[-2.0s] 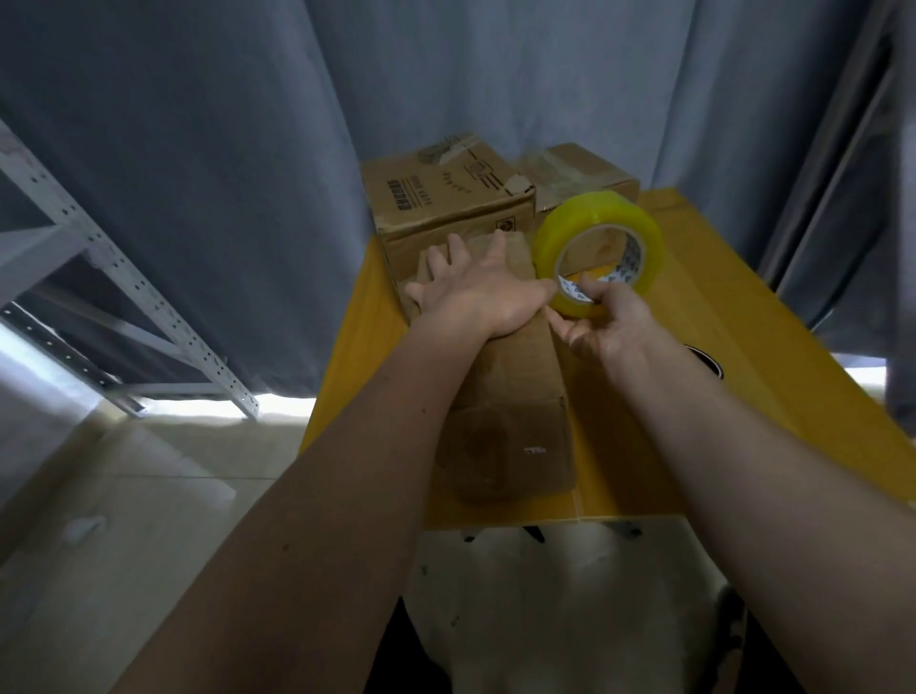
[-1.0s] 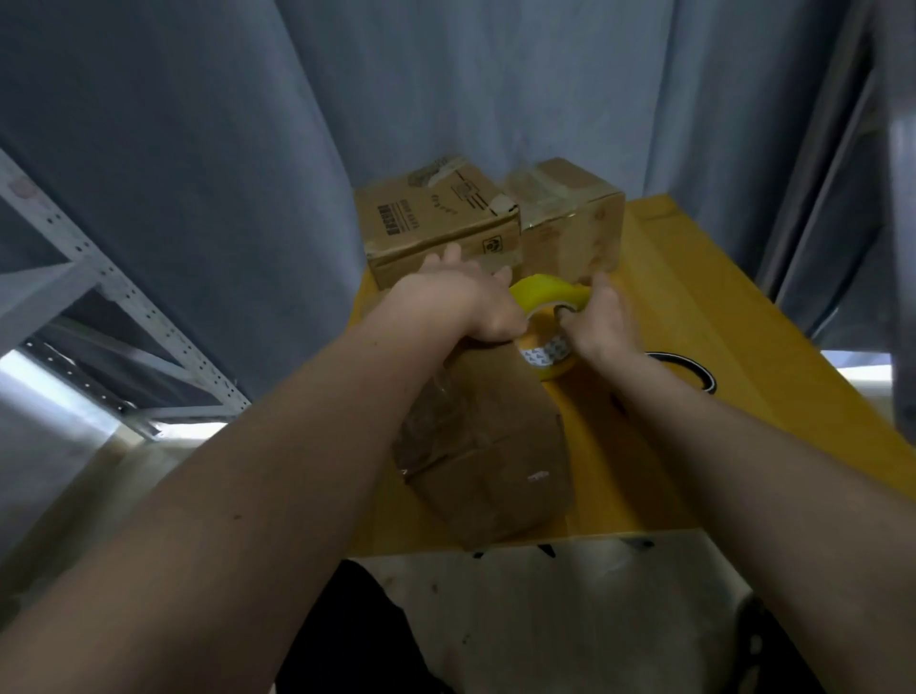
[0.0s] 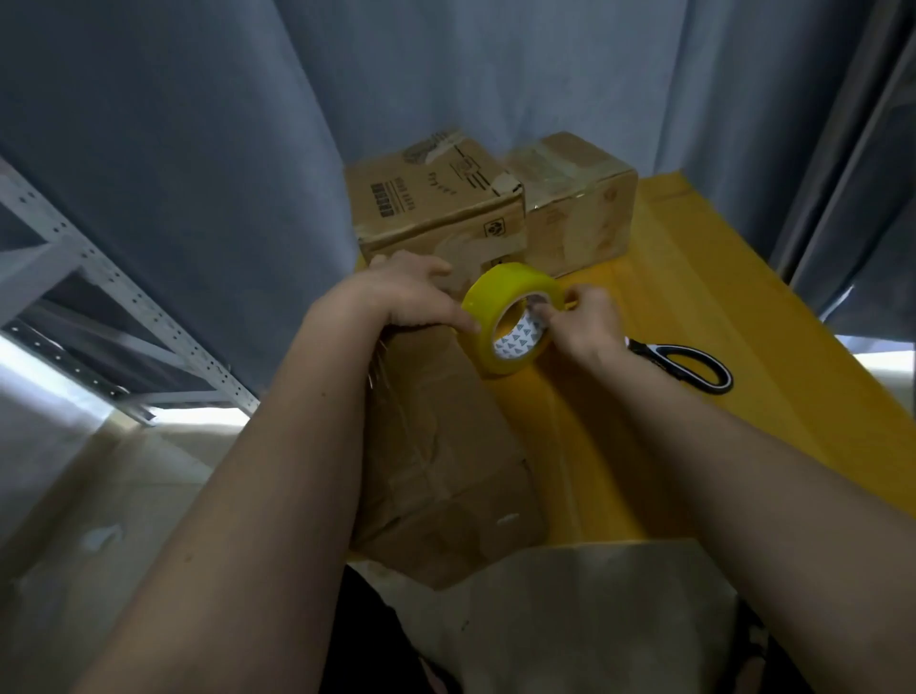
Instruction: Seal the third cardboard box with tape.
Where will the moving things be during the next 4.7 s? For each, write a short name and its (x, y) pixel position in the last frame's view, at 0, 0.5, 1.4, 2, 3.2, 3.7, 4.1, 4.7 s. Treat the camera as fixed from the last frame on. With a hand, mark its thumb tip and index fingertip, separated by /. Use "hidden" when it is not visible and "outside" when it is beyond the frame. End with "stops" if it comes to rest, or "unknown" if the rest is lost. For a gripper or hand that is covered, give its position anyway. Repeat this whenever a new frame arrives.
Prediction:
cardboard box with white and blue shipping label: (437, 436) (413, 446) (530, 408) (559, 400) (549, 394) (535, 367) (515, 410) (527, 414)
yellow roll of packing tape: (512, 318) (473, 307) (492, 238) (578, 219) (607, 246) (503, 170) (417, 223) (400, 249)
left hand: (481, 323)/(451, 263) (396, 308)/(349, 291) (510, 330)/(424, 278) (511, 331)/(427, 287) (496, 331)/(466, 341) (465, 355)/(394, 328) (469, 297)/(365, 242) (465, 317)/(420, 292)
right hand: (531, 296)/(550, 305) (459, 325)/(453, 341) (493, 234)/(523, 217) (591, 216)/(590, 205) (586, 280)/(579, 291) (511, 176)/(516, 182) (425, 214)/(430, 203) (411, 240)/(415, 249)

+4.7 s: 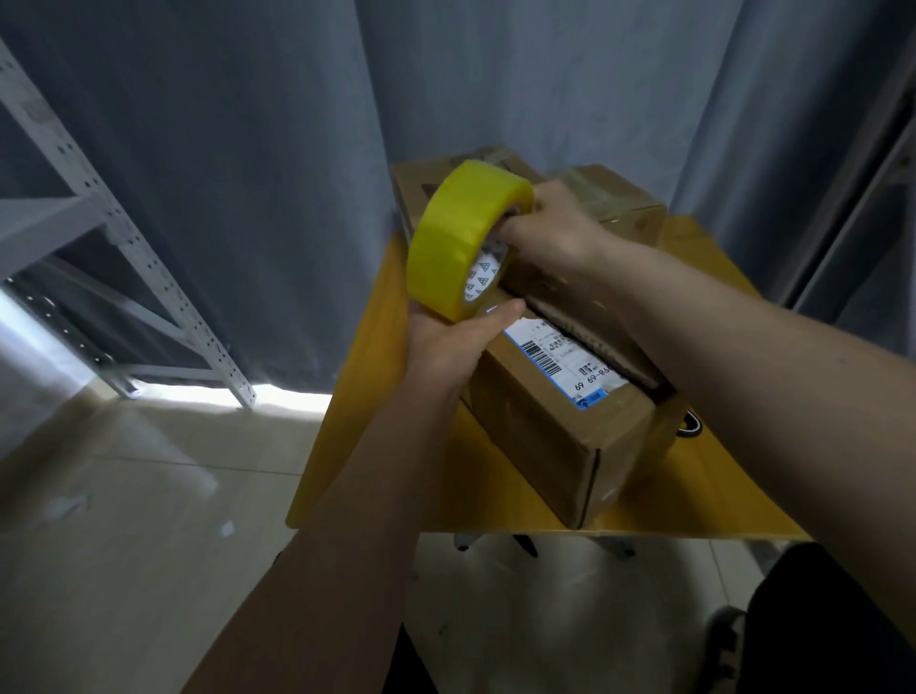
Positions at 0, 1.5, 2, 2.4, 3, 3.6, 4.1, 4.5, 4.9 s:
cardboard box with white and blue shipping label: (565, 403) (579, 397) (574, 397) (578, 402) (583, 393) (584, 394) (584, 395) (582, 397) (576, 397)
yellow roll of packing tape: (468, 239) (548, 196) (557, 206) (550, 217) (597, 210) (622, 236) (621, 258) (621, 262) (617, 265)
left hand: (521, 307)/(475, 282) (569, 275)/(510, 243) (569, 285)/(510, 258) (567, 294)/(517, 276) (568, 297)/(505, 260) (561, 297)/(505, 258) (543, 297)/(571, 231) (589, 310)/(579, 260) (585, 309)/(572, 267)
right hand: (480, 232)/(481, 241) (544, 183)/(542, 192) (557, 193)/(557, 193) (544, 212)/(546, 204) (602, 195)/(604, 189) (622, 227)/(627, 231) (618, 263)/(625, 276) (622, 290)/(622, 278) (662, 379)/(670, 385)

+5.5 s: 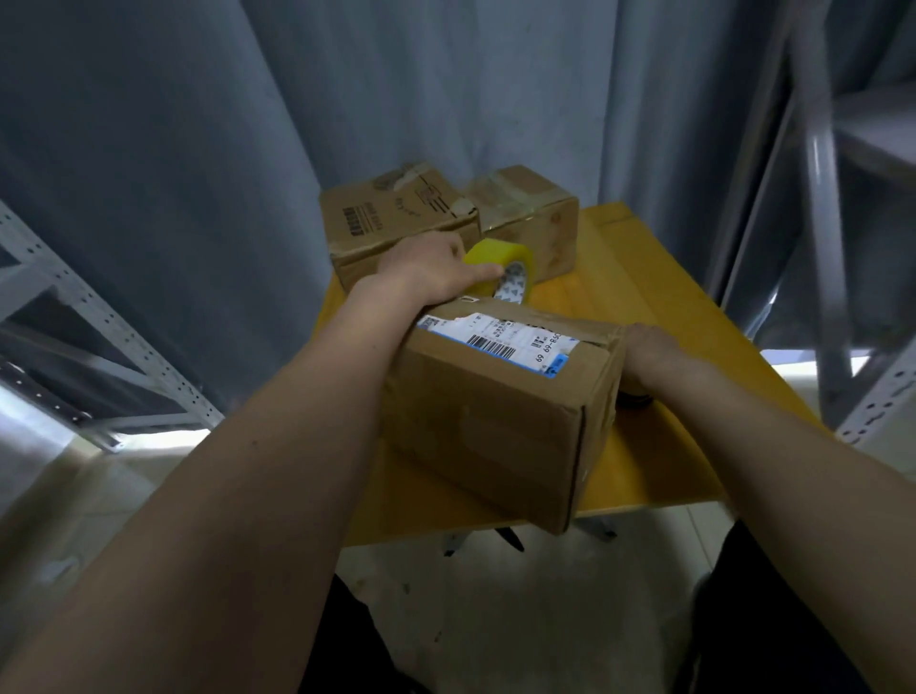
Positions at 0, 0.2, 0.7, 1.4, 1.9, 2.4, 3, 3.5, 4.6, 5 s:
yellow roll of packing tape: (497, 272) (493, 275) (461, 252) (455, 235) (468, 223) (460, 221) (433, 205) (422, 213) (686, 130) (769, 153)
scissors with black and white handles: (633, 396) (587, 318) (584, 300) (532, 302) (528, 297) (525, 296) (535, 298) hidden hidden hidden
left hand: (505, 266)/(461, 273) (503, 270)/(458, 278) (475, 253)/(465, 251) (464, 268)/(460, 235) (469, 277)/(452, 251) (469, 265)/(448, 241) (457, 245)/(427, 225) (441, 238)/(416, 227) (629, 228)/(625, 221) unknown
right hand: (607, 358)/(614, 349) (598, 366)/(611, 364) (583, 312)/(601, 358) (544, 330)/(525, 353) (527, 321)/(519, 338) (521, 318)/(517, 337) (534, 317)/(520, 351) (565, 351)/(571, 357) (659, 153)/(680, 126) (740, 170)/(768, 143)

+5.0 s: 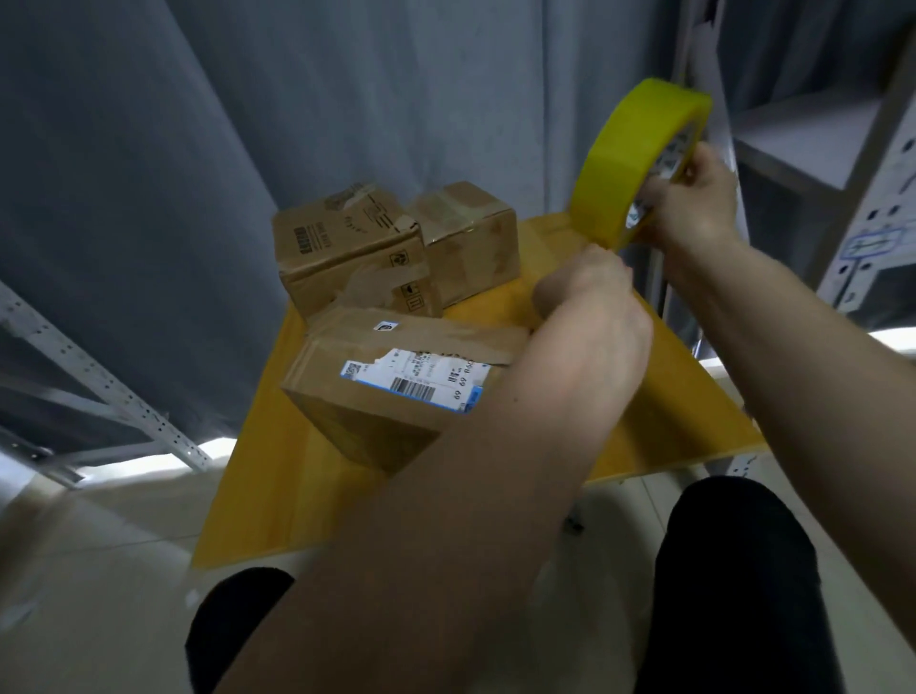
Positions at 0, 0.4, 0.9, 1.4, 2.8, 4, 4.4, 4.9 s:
cardboard box with white and blue shipping label: (408, 386) (408, 386) (408, 386) (408, 386) (328, 368) (364, 401) (351, 406) (351, 406)
yellow roll of packing tape: (640, 165) (636, 308) (626, 322) (622, 312) (607, 316) (607, 316) (624, 320) (612, 334)
right hand: (627, 179)/(645, 156) (651, 304)/(658, 289) (654, 311)/(647, 287) (683, 306)/(689, 284) (409, 320)/(433, 239) (477, 287)/(472, 268) (673, 303)/(700, 294) (621, 327)/(632, 321)

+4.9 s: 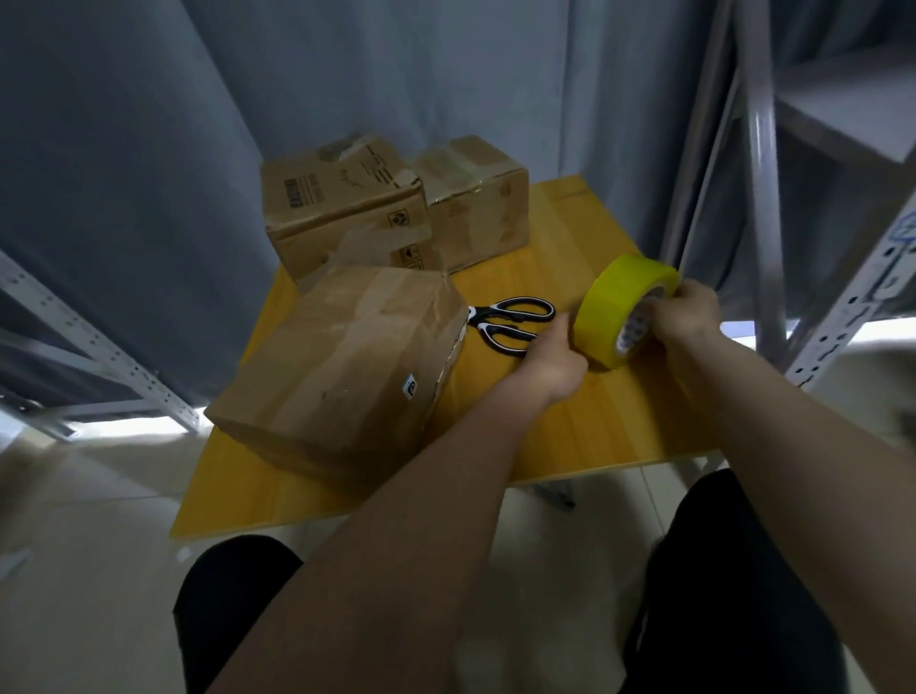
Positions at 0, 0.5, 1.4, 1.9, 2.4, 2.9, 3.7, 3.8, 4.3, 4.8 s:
cardboard box with white and blue shipping label: (343, 372) (343, 372) (343, 372) (343, 372) (343, 372) (343, 372) (348, 384) (348, 382) (360, 380) (356, 386)
yellow roll of packing tape: (625, 310) (616, 297) (353, 152) (399, 230) (401, 240) (374, 249) (380, 247) (378, 247) (382, 244) (391, 245)
left hand: (575, 365)/(572, 317) (591, 356)/(583, 336) (290, 222)/(295, 227) (286, 271)/(301, 272) (305, 264)/(312, 285) (301, 270)/(305, 268) (381, 316)/(341, 276) (379, 325)/(347, 283) (387, 307)/(321, 276) (413, 329)/(354, 280)
right hand: (636, 304)/(648, 298) (613, 287)/(613, 262) (378, 165)/(379, 140) (430, 246)/(422, 214) (428, 237)/(433, 221) (408, 241)/(426, 216) (410, 241)/(433, 217) (401, 243)/(428, 221) (407, 261)/(424, 248) (417, 260)/(428, 245)

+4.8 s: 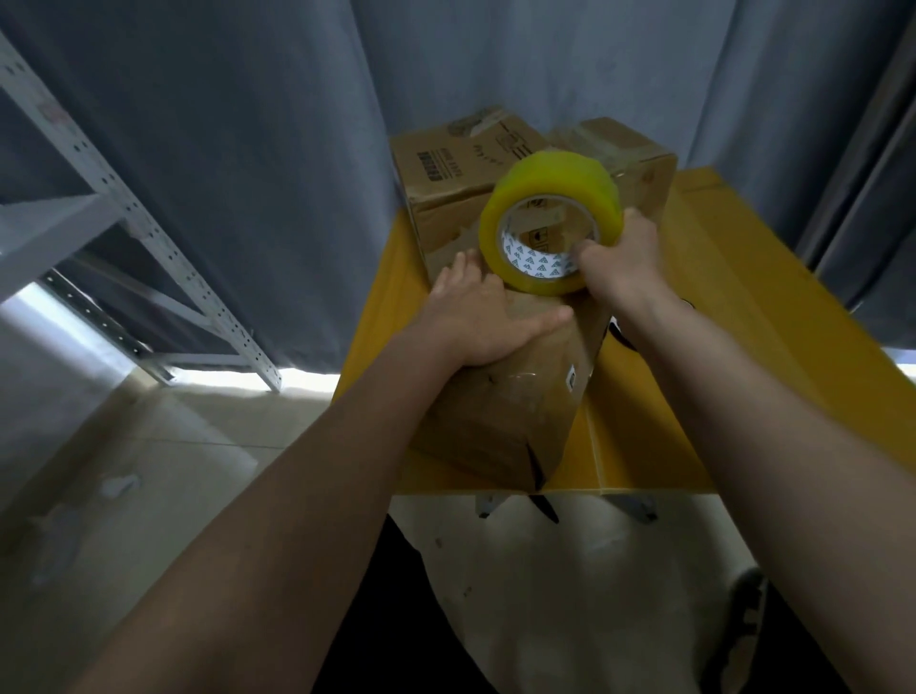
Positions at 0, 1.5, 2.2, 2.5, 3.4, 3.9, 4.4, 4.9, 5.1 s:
cardboard box with white and blue shipping label: (504, 365) (498, 371) (489, 367) (490, 370) (489, 371) (577, 353) (565, 354) (564, 347) (565, 344)
yellow roll of packing tape: (551, 223) (654, 285) (658, 299) (658, 302) (647, 288) (523, 165) (541, 171) (623, 174) (624, 174)
left hand: (569, 313)/(494, 257) (580, 336)/(515, 256) (586, 332)/(579, 289) (594, 360)/(505, 267) (568, 372)/(525, 279) (556, 299)/(538, 300) (543, 277)/(496, 268) (532, 280)/(480, 232) (530, 268)/(510, 218)
right hand: (572, 241)/(584, 227) (691, 301)/(695, 278) (693, 310)/(699, 293) (681, 314)/(701, 293) (600, 309)/(571, 319) (542, 179)/(552, 183) (557, 162)/(559, 170) (629, 193)/(624, 186) (627, 184)/(630, 186)

